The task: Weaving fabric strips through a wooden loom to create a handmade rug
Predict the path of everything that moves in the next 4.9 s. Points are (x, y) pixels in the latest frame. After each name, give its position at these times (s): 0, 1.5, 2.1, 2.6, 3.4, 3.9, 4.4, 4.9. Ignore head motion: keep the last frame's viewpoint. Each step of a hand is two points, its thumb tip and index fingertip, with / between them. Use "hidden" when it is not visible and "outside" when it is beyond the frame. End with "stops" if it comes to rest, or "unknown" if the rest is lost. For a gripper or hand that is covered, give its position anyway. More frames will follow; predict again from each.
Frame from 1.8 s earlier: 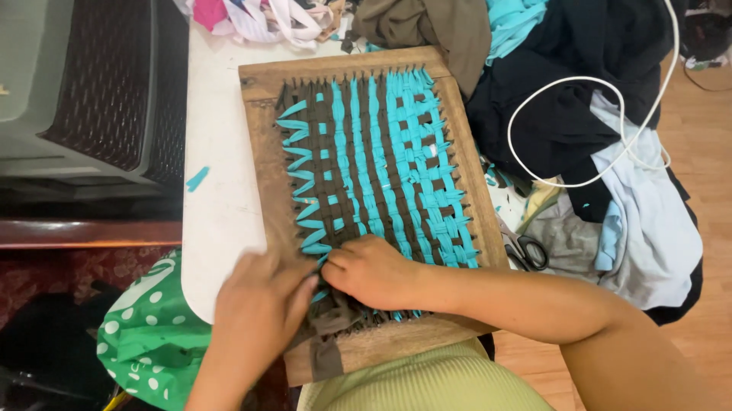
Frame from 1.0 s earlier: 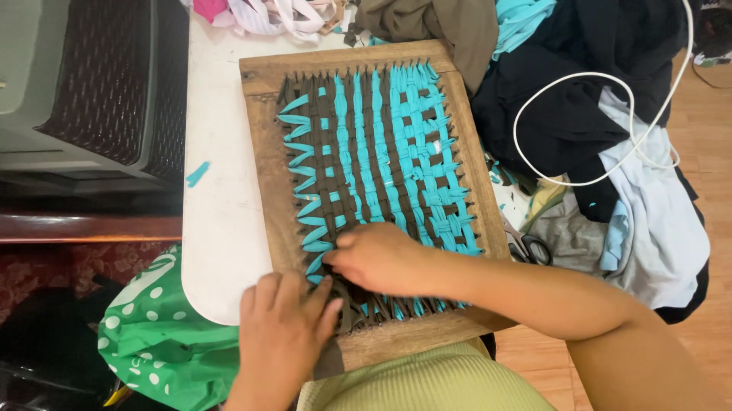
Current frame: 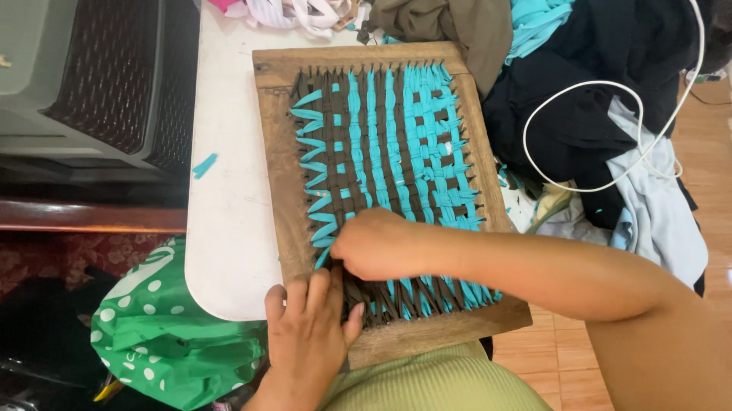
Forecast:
brown fabric strip: (337, 271) (339, 277) (340, 308) (333, 230) (321, 200) (330, 184) (407, 248) (403, 252)
left hand: (359, 303)/(329, 262) (354, 305)/(337, 270) (317, 281)/(328, 263) (301, 175)/(302, 168) (368, 314)/(333, 251) (363, 307)/(340, 253) (370, 279)/(346, 233) (353, 287)/(349, 244)
right hand: (352, 260)/(355, 263) (337, 266)/(330, 271) (340, 273)/(340, 272) (357, 247)/(346, 232) (301, 135)/(315, 152) (317, 166)/(319, 175) (449, 257)/(440, 248) (444, 262)/(438, 252)

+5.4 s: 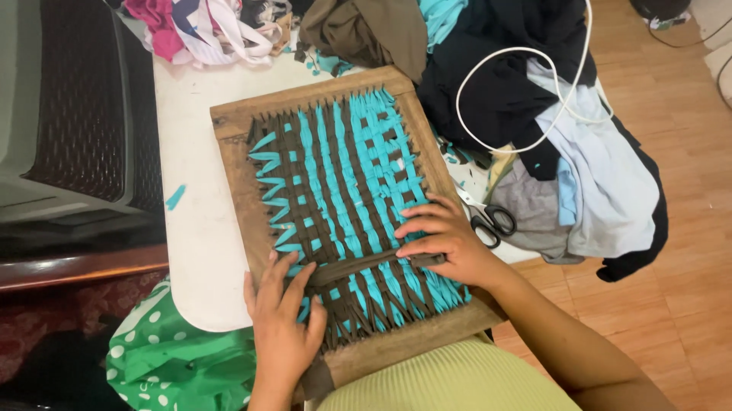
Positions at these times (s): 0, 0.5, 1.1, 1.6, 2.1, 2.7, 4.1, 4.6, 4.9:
brown fabric strip: (364, 263) (370, 249) (263, 250) (277, 343) (292, 316) (306, 306) (306, 304) (318, 315) (320, 317)
left hand: (317, 301)/(313, 267) (338, 299)/(321, 260) (320, 278)/(295, 283) (293, 315)/(286, 305) (288, 313)/(290, 293) (291, 327)/(293, 296) (296, 334)/(291, 301) (301, 315)/(291, 287) (294, 281)/(294, 275)
right hand: (410, 266)/(401, 256) (397, 237)/(377, 224) (262, 237)/(240, 223) (283, 337)/(262, 349) (290, 289)/(281, 292) (304, 274)/(305, 266) (311, 276)/(302, 271) (311, 276)/(311, 271) (312, 283)/(313, 279)

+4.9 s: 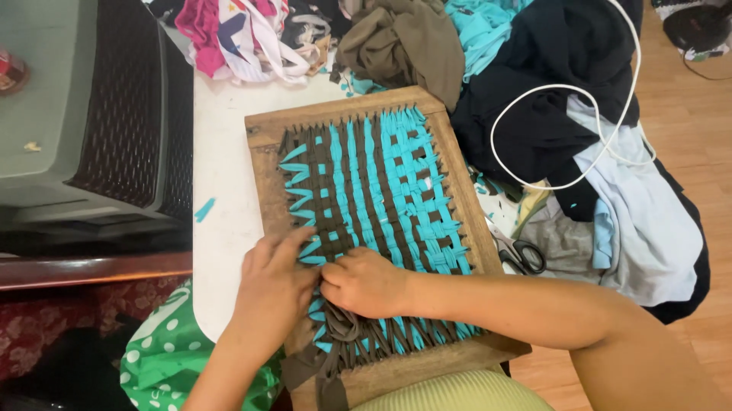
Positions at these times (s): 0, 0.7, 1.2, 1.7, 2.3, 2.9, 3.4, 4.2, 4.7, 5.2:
brown fabric strip: (337, 320) (340, 307) (340, 307) (303, 230) (319, 212) (297, 198) hidden hidden (309, 252) (327, 208)
left hand: (314, 282)/(314, 277) (320, 277)/(324, 275) (321, 270)/(325, 271) (237, 130)/(255, 138) (339, 255)/(310, 215) (360, 303)/(302, 250) (330, 274)/(302, 238) (322, 272)/(307, 253) (314, 275)/(319, 260) (334, 274)/(312, 257)
right hand: (330, 286)/(332, 282) (363, 301)/(350, 287) (365, 304)/(350, 289) (358, 307)/(352, 297) (314, 202)/(303, 213) (281, 157)/(276, 168) (293, 297)/(290, 295) (302, 277)/(298, 278) (327, 216)/(327, 213) (322, 162)/(311, 151)

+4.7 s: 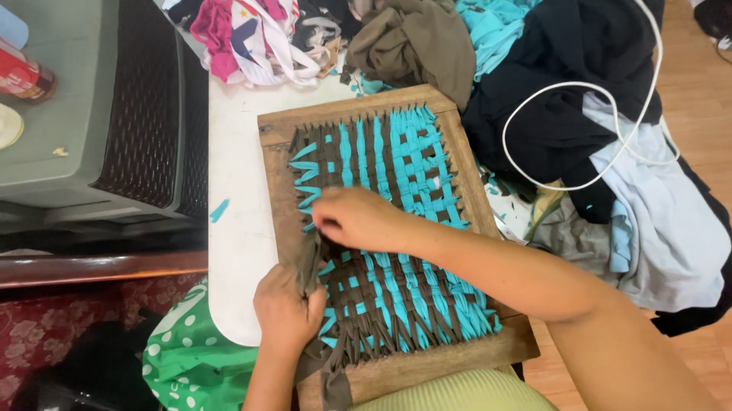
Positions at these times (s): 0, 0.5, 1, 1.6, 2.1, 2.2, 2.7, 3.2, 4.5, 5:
brown fabric strip: (309, 260) (322, 218) (311, 287) (336, 286) (330, 282) stops
left hand: (314, 283)/(319, 267) (333, 281)/(312, 264) (317, 289)/(314, 268) (314, 302)/(319, 267) (323, 312)/(314, 280) (321, 312)/(314, 280) (326, 311)/(315, 276) (326, 309)/(316, 275) stops
right hand: (326, 224)/(326, 221) (317, 173)/(304, 162) (329, 271)/(315, 270) (363, 265)/(333, 257) (323, 260)/(319, 254) (323, 261)/(323, 249) (323, 257)/(318, 241) (329, 244)/(331, 242) (320, 248)/(327, 249) (324, 252)/(328, 245)

